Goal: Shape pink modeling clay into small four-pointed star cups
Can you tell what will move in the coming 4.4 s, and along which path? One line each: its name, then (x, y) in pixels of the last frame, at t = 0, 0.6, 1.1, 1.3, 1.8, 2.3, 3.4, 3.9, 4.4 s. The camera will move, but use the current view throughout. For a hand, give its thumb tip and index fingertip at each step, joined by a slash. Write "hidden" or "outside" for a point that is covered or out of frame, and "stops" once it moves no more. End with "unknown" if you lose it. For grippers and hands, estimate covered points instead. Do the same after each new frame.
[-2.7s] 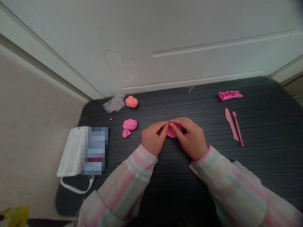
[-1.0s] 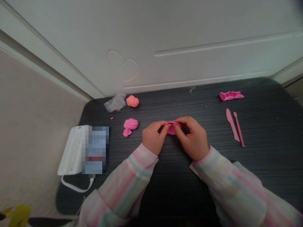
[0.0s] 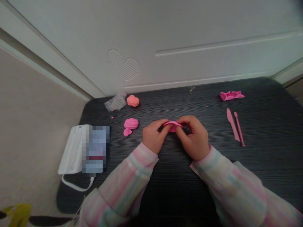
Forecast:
right hand: (178, 127)/(176, 124) (176, 127)/(176, 125) (176, 128)/(176, 124) (176, 126)/(177, 122) (173, 126)/(173, 124) (173, 125)/(171, 126) (172, 126)/(174, 132) (173, 126)/(172, 127) (174, 125)/(172, 125)

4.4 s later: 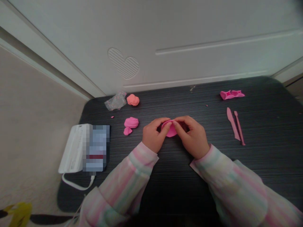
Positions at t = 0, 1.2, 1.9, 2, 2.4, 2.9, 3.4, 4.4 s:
left hand: (170, 124)/(171, 122) (170, 125)/(170, 123) (169, 124)/(169, 121) (169, 124)/(168, 120) (163, 123)/(164, 116) (167, 132)/(171, 125) (168, 132)/(171, 128) (172, 135)/(172, 128)
right hand: (174, 124)/(172, 124) (174, 124)/(172, 124) (174, 124)/(173, 126) (173, 124)/(173, 125) (173, 124)/(172, 125) (177, 122)/(177, 118) (181, 120)/(178, 118) (179, 122)/(175, 118)

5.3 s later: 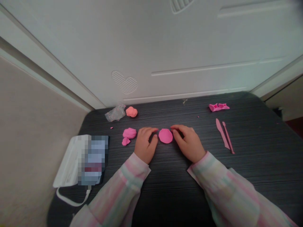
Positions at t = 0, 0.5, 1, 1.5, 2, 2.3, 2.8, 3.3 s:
flat pink clay disc: (166, 136) (166, 136) (168, 143) (168, 144) (167, 142) (167, 142) (168, 140) (168, 139)
left hand: (157, 136)/(159, 130) (162, 132)/(163, 131) (163, 136)/(164, 137) (164, 138)/(164, 138) (164, 137)/(165, 136) (164, 137)/(166, 136) (163, 136)/(165, 134) (164, 136)/(164, 134)
right hand: (175, 132)/(170, 129) (169, 135)/(168, 129) (167, 139)/(164, 138) (166, 138)/(164, 138) (167, 138)/(166, 133) stops

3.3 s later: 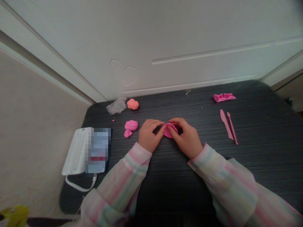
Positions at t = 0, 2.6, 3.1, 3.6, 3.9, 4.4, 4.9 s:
flat pink clay disc: (170, 131) (173, 123) (175, 123) (172, 129) (162, 134) (166, 133) (166, 133)
right hand: (169, 128)/(169, 123) (174, 123)/(176, 122) (174, 123)/(177, 122) (171, 125)/(171, 126) (167, 131)/(174, 119) (164, 131)/(164, 124) (164, 133)/(162, 126)

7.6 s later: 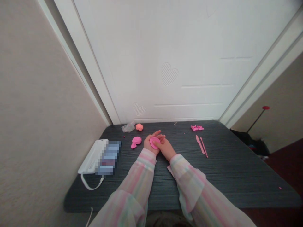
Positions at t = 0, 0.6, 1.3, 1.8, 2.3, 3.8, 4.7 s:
flat pink clay disc: (155, 143) (156, 143) (150, 140) (151, 139) (154, 140) (162, 148) (163, 151)
left hand: (155, 136)/(159, 131) (156, 136)/(160, 132) (148, 133)/(150, 131) (149, 132)/(153, 129) (153, 132)/(159, 130) (159, 153)/(163, 149) (158, 154)/(162, 146)
right hand: (153, 142)/(153, 140) (154, 140)/(154, 140) (156, 139)/(157, 135) (153, 144)/(154, 139) (157, 139)/(157, 139) (167, 152)/(163, 146) (171, 152)/(166, 148)

